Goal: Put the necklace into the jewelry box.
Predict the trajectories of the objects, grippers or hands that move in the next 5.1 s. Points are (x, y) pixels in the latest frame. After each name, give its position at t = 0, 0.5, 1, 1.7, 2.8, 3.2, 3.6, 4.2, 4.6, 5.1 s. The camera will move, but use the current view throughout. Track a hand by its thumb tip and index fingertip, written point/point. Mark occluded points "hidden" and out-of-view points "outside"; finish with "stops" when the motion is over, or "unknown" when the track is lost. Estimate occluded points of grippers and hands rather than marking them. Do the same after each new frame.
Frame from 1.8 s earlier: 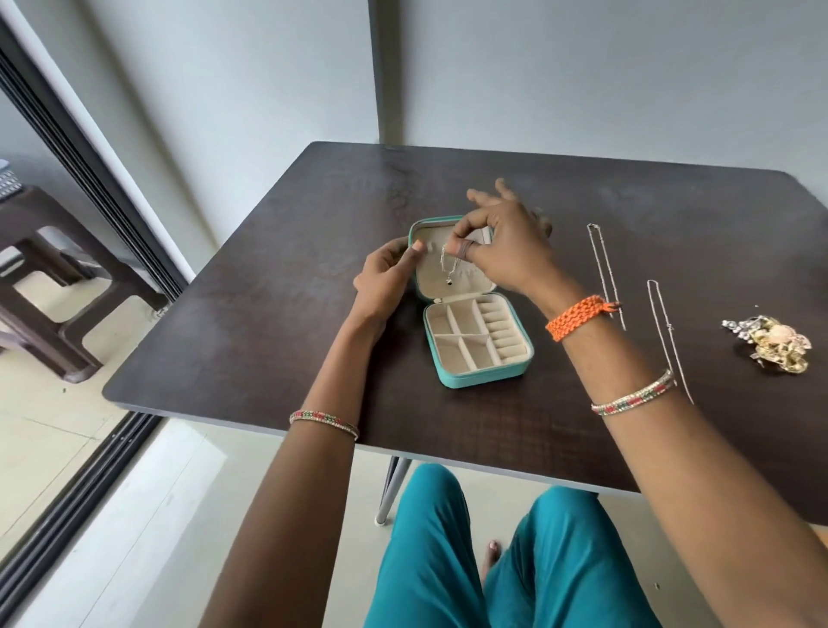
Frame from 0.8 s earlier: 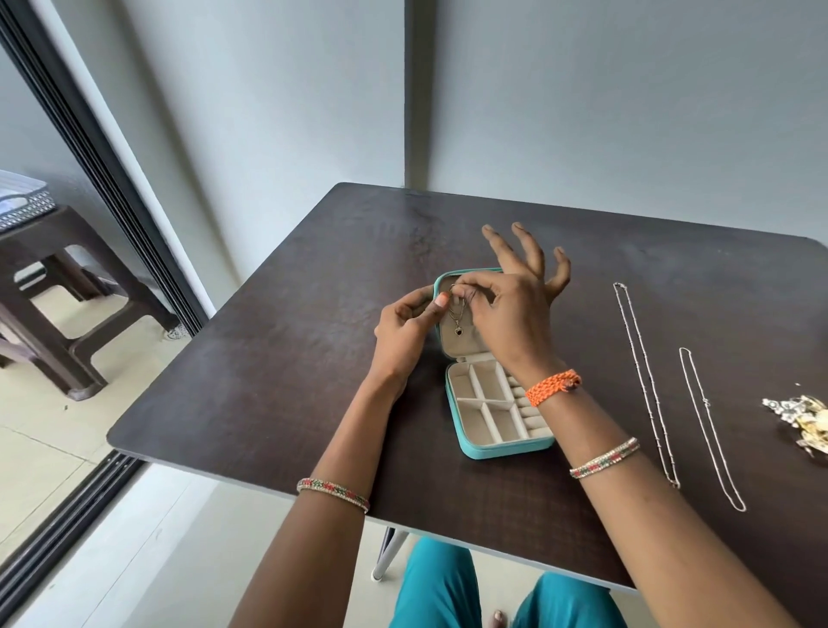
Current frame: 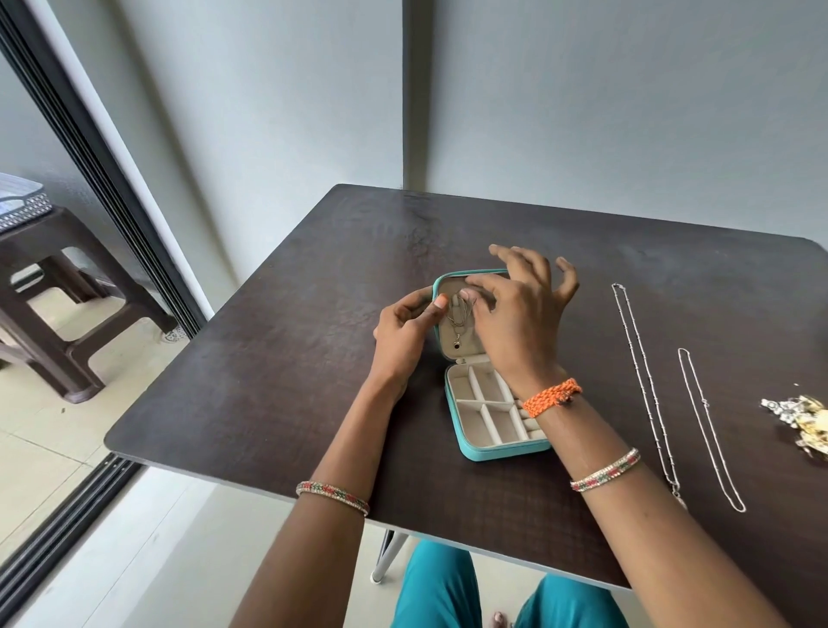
silver necklace with small dark pendant: (458, 322) (456, 325) (455, 327) (455, 326) (456, 316) (455, 305) (454, 309) (453, 314) (455, 320) (454, 321)
right hand: (468, 292)/(470, 282) (500, 330)/(462, 306) (470, 337)/(462, 326) (479, 339)/(474, 332) (455, 324)/(469, 322) (462, 317)/(462, 324) (459, 320)/(454, 316) (467, 366)/(457, 302) (485, 371)/(463, 322) (485, 374)/(466, 345)

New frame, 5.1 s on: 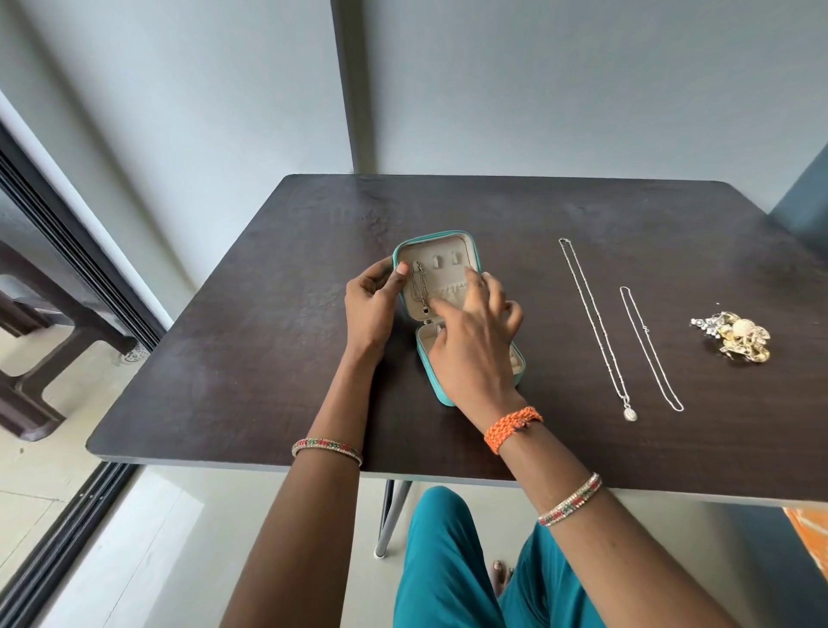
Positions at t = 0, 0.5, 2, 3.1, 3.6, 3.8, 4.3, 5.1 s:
turquoise jewelry box: (455, 328) (455, 327) (479, 330) stops
thin plain silver chain: (651, 350) (651, 350) (651, 350) (650, 359) (653, 323) (642, 311) (639, 304) (696, 355)
left hand: (404, 267)/(411, 260) (398, 265)/(410, 268) (593, 277)/(594, 262) (610, 291)/(611, 286) (578, 261)/(582, 277) (555, 257)/(570, 265) (549, 264)/(549, 251) (621, 259)/(624, 254)
right hand: (453, 331)/(433, 307) (454, 329)/(437, 304) (638, 286)/(624, 285) (630, 295)/(623, 291) (643, 266)/(652, 258) (646, 255)/(662, 254) (661, 278)/(641, 271) (632, 249)/(633, 250)

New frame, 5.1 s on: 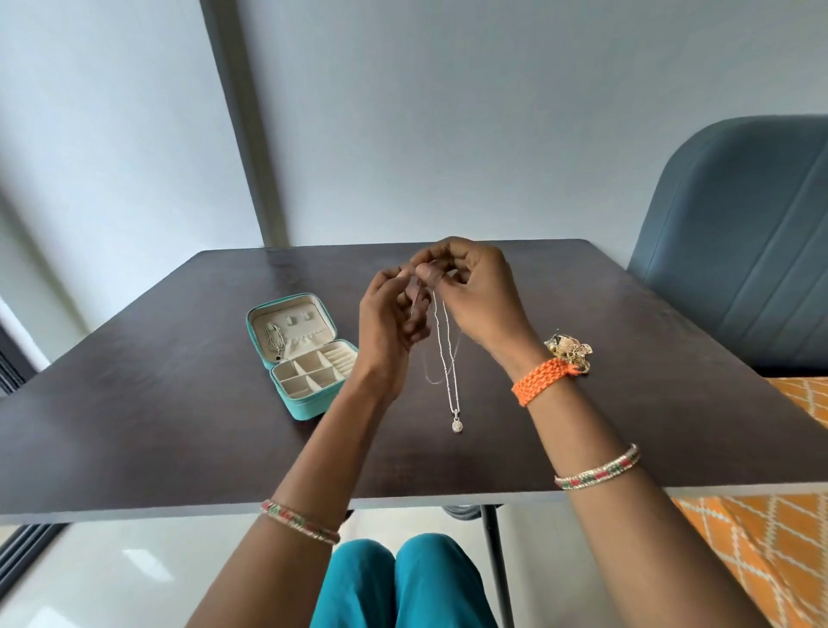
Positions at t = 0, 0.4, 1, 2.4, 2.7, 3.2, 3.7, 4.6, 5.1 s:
thin plain silver chain: (436, 341) (372, 298) (336, 284) (326, 365) (311, 362) (310, 366) (304, 390) (345, 370) (316, 321)
left hand: (413, 279)/(416, 275) (355, 280)/(320, 205) (230, 274)/(247, 210) (307, 323)/(332, 306) (310, 324)/(331, 331) (287, 356)/(308, 302) (300, 353)/(326, 295) (335, 394)/(294, 406) (180, 327)/(198, 318)
right hand: (419, 270)/(412, 268) (387, 260)/(375, 264) (425, 246)/(421, 244) (309, 332)/(289, 326) (305, 317)/(300, 323) (316, 321)/(318, 318) (327, 353)/(308, 390) (350, 332)/(347, 346) (311, 292)/(313, 295)

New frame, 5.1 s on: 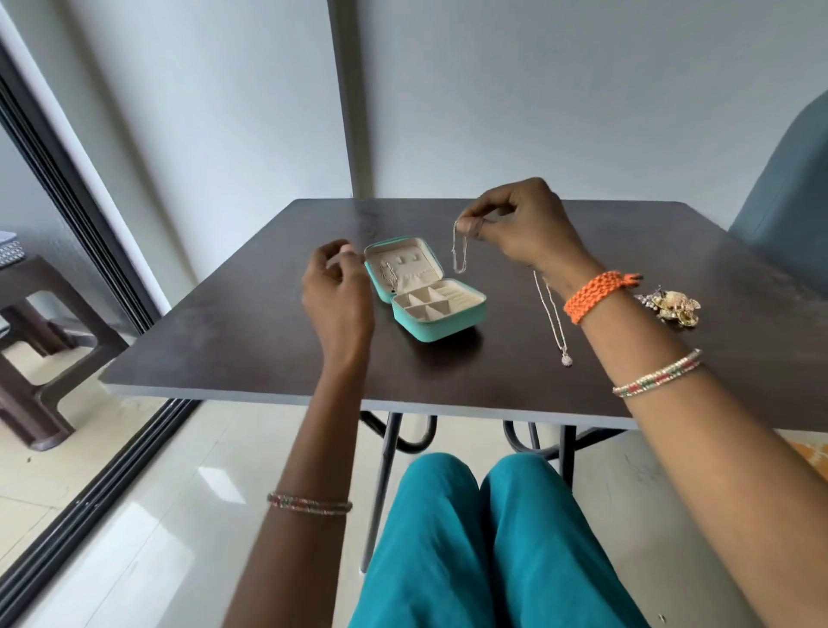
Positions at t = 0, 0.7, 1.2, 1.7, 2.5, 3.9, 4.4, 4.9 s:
thin plain silver chain: (459, 249) (425, 257) (413, 259) (413, 256) (413, 250) (411, 253) stops
left hand: (341, 248)/(351, 243) (386, 263)/(379, 252) (386, 267)/(379, 247) stops
right hand: (452, 224)/(457, 225) (419, 239)/(421, 236) (412, 236)/(412, 236) (410, 231)/(411, 231) (408, 224)/(412, 226) (412, 231)/(415, 229) (415, 225)/(432, 218) (435, 243)/(430, 236)

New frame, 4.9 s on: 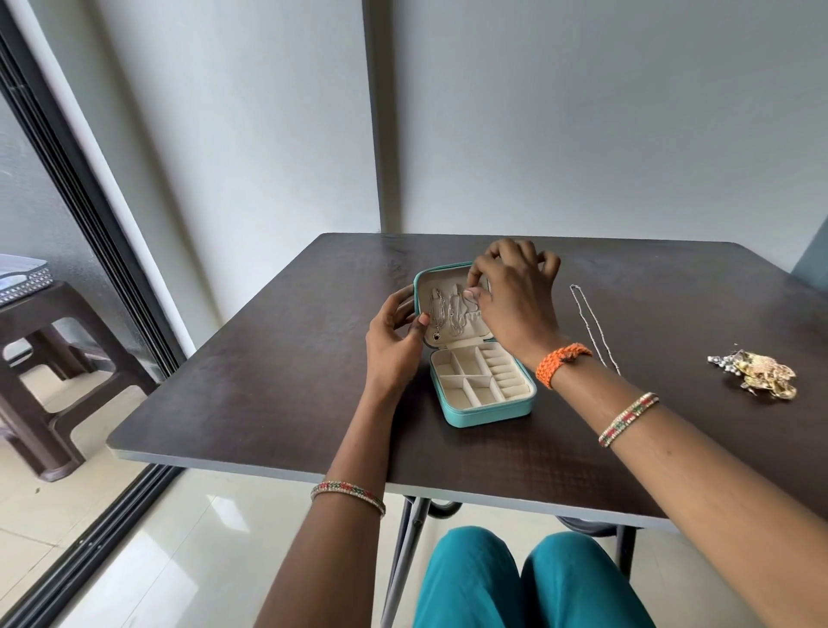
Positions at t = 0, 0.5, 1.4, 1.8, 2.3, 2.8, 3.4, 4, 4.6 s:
left hand: (424, 320)/(422, 292) (421, 320)/(418, 294) (421, 321)/(419, 296) (421, 321)/(419, 296) (421, 321)/(418, 297) (422, 320)/(418, 296) (424, 320)/(420, 297) (423, 322)/(423, 308) (437, 302)/(440, 302)
right hand: (481, 293)/(476, 286) (494, 345)/(458, 327) (495, 344)/(459, 330) (496, 344)/(459, 329) (496, 340)/(472, 332) (495, 339)/(459, 327) (500, 348)/(462, 334) (514, 322)/(484, 308) (588, 288)/(578, 282)

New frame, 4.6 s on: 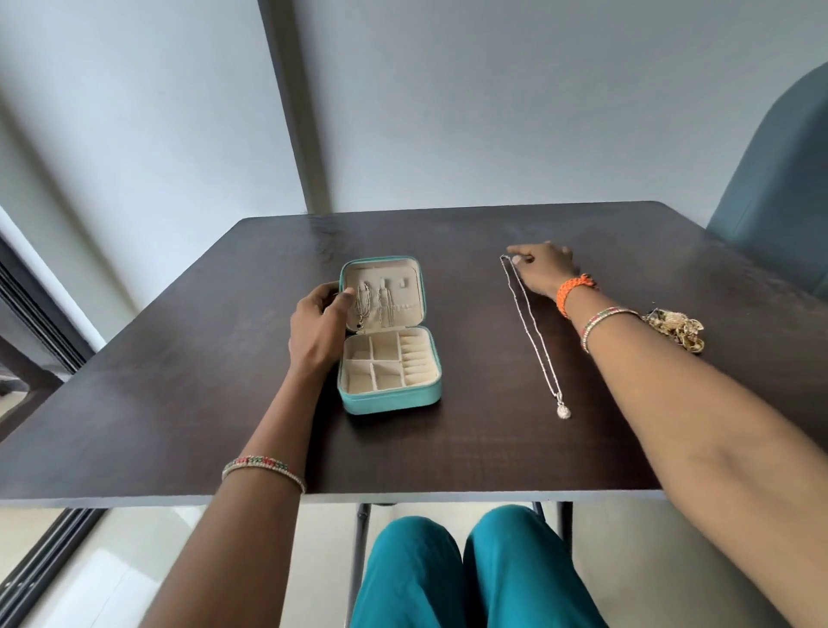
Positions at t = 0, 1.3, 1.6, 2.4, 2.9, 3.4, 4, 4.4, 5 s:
turquoise jewelry box: (387, 339) (433, 411) stops
long silver necklace with oval pendant: (534, 331) (538, 327) (567, 324) (542, 374) (524, 413) (530, 394) (495, 346) (496, 384) (508, 361)
left hand: (352, 287)/(358, 286) (480, 227)/(497, 230) (492, 202)/(485, 251) (456, 227)/(479, 220) (507, 284)/(494, 302) (437, 241)/(419, 334) (392, 268)/(402, 276) (425, 266)/(446, 277) (361, 279)/(358, 283)
right hand: (516, 257)/(507, 252) (496, 229)/(502, 231) (566, 141)/(579, 140) (515, 279)/(501, 278) (495, 249)/(497, 234) (499, 289)/(497, 290) (547, 314)/(527, 312) (524, 302)/(521, 314) (592, 295)/(598, 312)

